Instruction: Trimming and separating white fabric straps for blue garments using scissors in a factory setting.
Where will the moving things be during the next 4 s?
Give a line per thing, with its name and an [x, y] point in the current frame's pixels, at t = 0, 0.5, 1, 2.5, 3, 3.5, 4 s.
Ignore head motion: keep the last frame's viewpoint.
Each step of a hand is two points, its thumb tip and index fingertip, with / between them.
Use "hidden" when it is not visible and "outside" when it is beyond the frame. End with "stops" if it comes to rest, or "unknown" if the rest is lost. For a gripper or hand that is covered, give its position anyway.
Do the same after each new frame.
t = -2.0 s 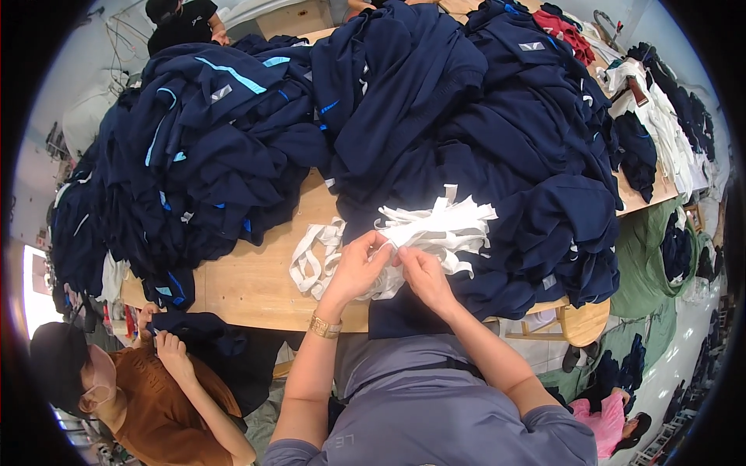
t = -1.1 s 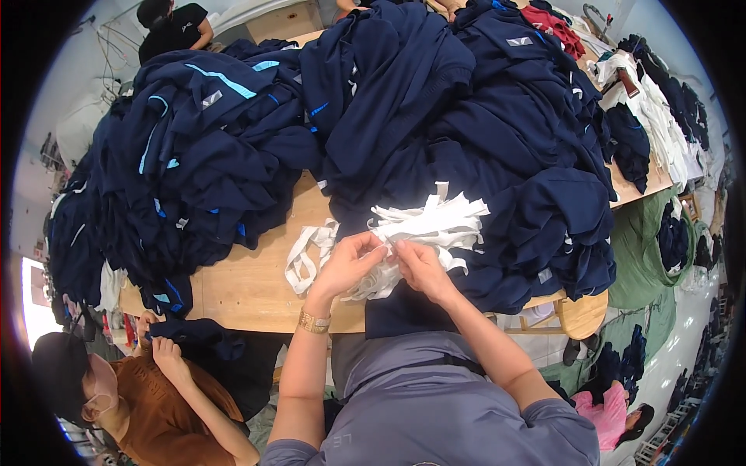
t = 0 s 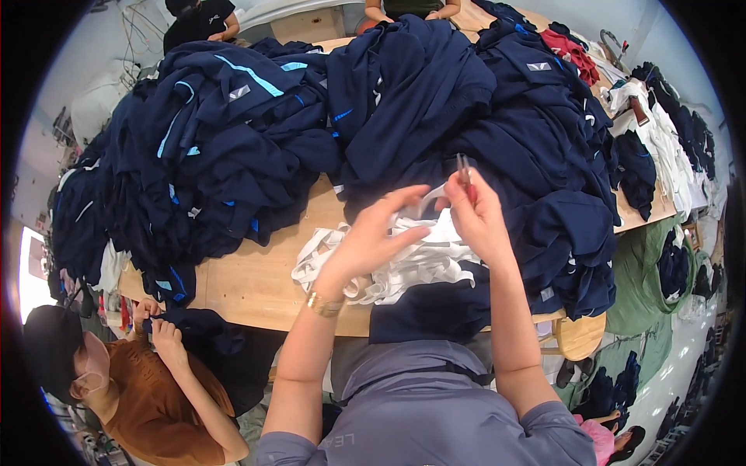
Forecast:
small metal thread snips: [464, 172] [593, 145] [539, 112] [399, 260] stops
white fabric strap: [429, 198] [436, 201] [436, 163] [393, 246] [391, 246] [389, 249] [388, 253]
left hand: [420, 232]/[416, 201] [321, 249]/[314, 221] [388, 195]/[397, 202] [391, 252]/[387, 253] [391, 249]/[388, 251] [394, 251]/[392, 254] [395, 258]/[393, 261]
right hand: [453, 183]/[453, 195] [567, 144]/[562, 152] [516, 117]/[510, 131] [407, 250]/[397, 276] stops

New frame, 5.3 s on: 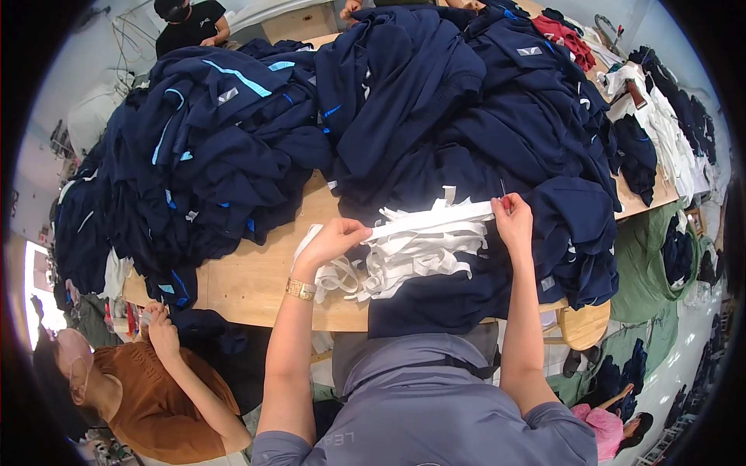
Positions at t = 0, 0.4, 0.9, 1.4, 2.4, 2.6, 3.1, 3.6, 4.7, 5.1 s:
small metal thread snips: [505, 196] [504, 197] [515, 204] [521, 203] [440, 248] [440, 246] [433, 238] [432, 237] [473, 237] [482, 221]
white fabric strap: [414, 221] [414, 222] [421, 222] [437, 220] [452, 218] [453, 219] [454, 214] [456, 215] [463, 215] [448, 216]
left hand: [370, 233]/[367, 242] [354, 238]/[350, 245] [351, 240]/[344, 240] [352, 232]/[349, 225] [425, 231]/[417, 221] [425, 228]/[415, 221] [424, 223]/[417, 224] [426, 226]/[421, 233] [446, 209]/[442, 197] [345, 210]/[340, 208]
right hand: [495, 199]/[502, 206] [495, 201]/[503, 206] [500, 200]/[507, 208] [509, 199]/[512, 206] [448, 247]/[425, 256] [444, 246]/[427, 255] [438, 237]/[422, 249] [439, 231]/[422, 246] [488, 225]/[463, 234] [479, 224]/[470, 228]

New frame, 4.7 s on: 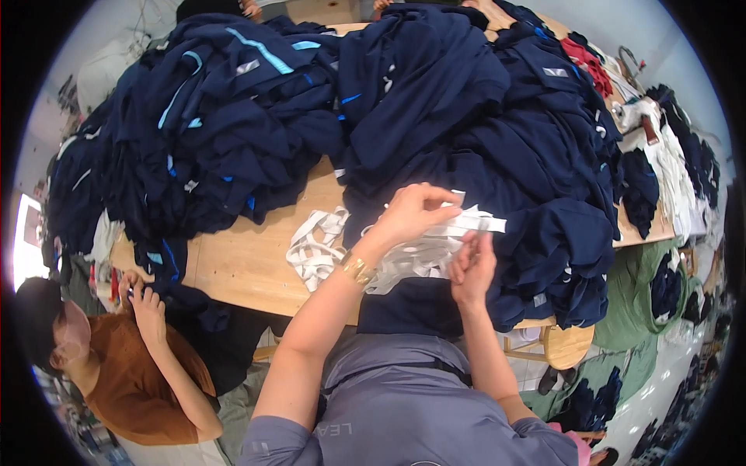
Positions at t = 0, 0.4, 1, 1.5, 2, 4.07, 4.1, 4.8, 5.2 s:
small metal thread snips: [476, 245] [487, 231] [486, 196] [408, 238] [359, 192] [460, 235] [447, 244] [405, 240] [406, 241]
white fabric strap: [472, 221] [456, 221] [449, 197] [442, 199] [442, 199] hidden hidden hidden hidden
white fabric strap: hidden [334, 260] [342, 267] [338, 260] [291, 205] [418, 224] [419, 223] [399, 226] [398, 226]
left hand: [454, 213]/[451, 201] [351, 200]/[346, 197] [341, 251]/[345, 247] [342, 270]/[335, 264] [290, 145]/[315, 140] [387, 227]/[383, 230] [388, 228]/[383, 229] [395, 231]/[390, 231] [394, 232]/[391, 233]
right hand: [492, 235]/[466, 240] [484, 233]/[474, 236] [469, 203]/[477, 200] [385, 238]/[389, 230] [341, 219]/[327, 213] [475, 219]/[454, 237] [460, 228]/[434, 248] [410, 231]/[399, 254] [410, 231]/[402, 254]

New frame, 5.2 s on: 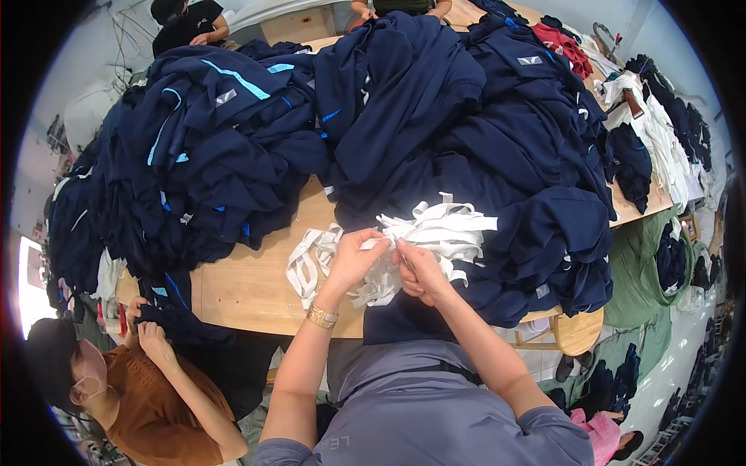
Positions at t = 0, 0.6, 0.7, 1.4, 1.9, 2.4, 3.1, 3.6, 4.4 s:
small metal thread snips: [400, 250] [409, 250] [410, 238] [498, 200] [408, 259] [401, 252] [397, 251] [434, 223] [416, 262]
white fabric strap: [390, 236] [381, 244] [383, 244] [430, 222] [405, 231] [392, 236] [384, 245] [403, 232] [407, 232]
right hand: [403, 240]/[397, 263] [408, 239]/[404, 261] [406, 238]/[404, 255] [488, 197]/[489, 210] [412, 246]/[399, 269] [405, 237]/[394, 262] [402, 241]/[399, 264] [422, 218]/[423, 226] [421, 247]/[405, 260]

